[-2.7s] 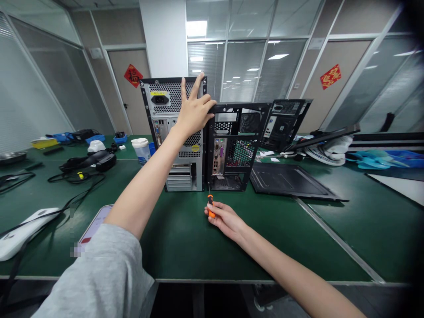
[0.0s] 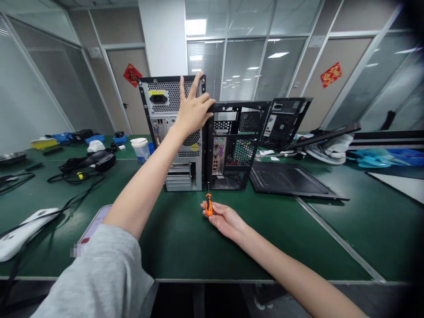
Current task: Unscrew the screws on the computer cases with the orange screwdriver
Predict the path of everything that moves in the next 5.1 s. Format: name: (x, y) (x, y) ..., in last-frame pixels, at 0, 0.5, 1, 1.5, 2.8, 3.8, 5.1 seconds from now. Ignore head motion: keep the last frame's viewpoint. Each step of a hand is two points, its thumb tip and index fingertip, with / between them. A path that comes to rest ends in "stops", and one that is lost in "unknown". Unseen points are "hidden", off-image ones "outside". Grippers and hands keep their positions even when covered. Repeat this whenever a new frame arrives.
right hand: (210, 208)/(206, 202) (212, 204)/(207, 200) (204, 206)/(206, 202) (205, 206)/(211, 203) (208, 206)/(209, 205) (210, 207)/(208, 202) (205, 205)/(215, 205)

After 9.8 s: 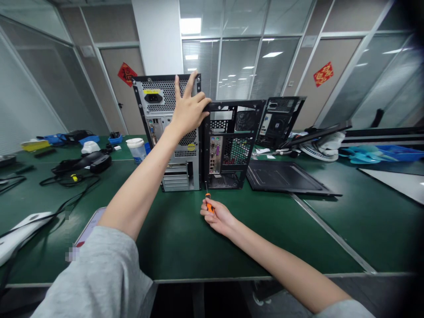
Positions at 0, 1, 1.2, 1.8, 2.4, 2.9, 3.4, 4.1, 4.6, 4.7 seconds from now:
orange and black screwdriver: (209, 202) (208, 201) (208, 201) (208, 201) (215, 192) (214, 191) (218, 191) (219, 189) (223, 184) (223, 184)
left hand: (205, 119)/(221, 102) (206, 114)/(217, 102) (207, 113)/(216, 102) (208, 113)/(216, 103) (208, 117)/(217, 101) (205, 162)/(207, 157) (210, 213)/(209, 206) (206, 209)/(205, 209) (199, 189)/(197, 188) (198, 187)/(195, 185)
right hand: (204, 198)/(206, 201) (206, 198)/(207, 199) (207, 198)/(207, 198) (206, 196)/(205, 199) (213, 191)/(208, 192) (212, 195)/(215, 193) (216, 194)/(218, 192) (221, 189)/(223, 190) (224, 184)/(227, 185) (224, 185)/(227, 185)

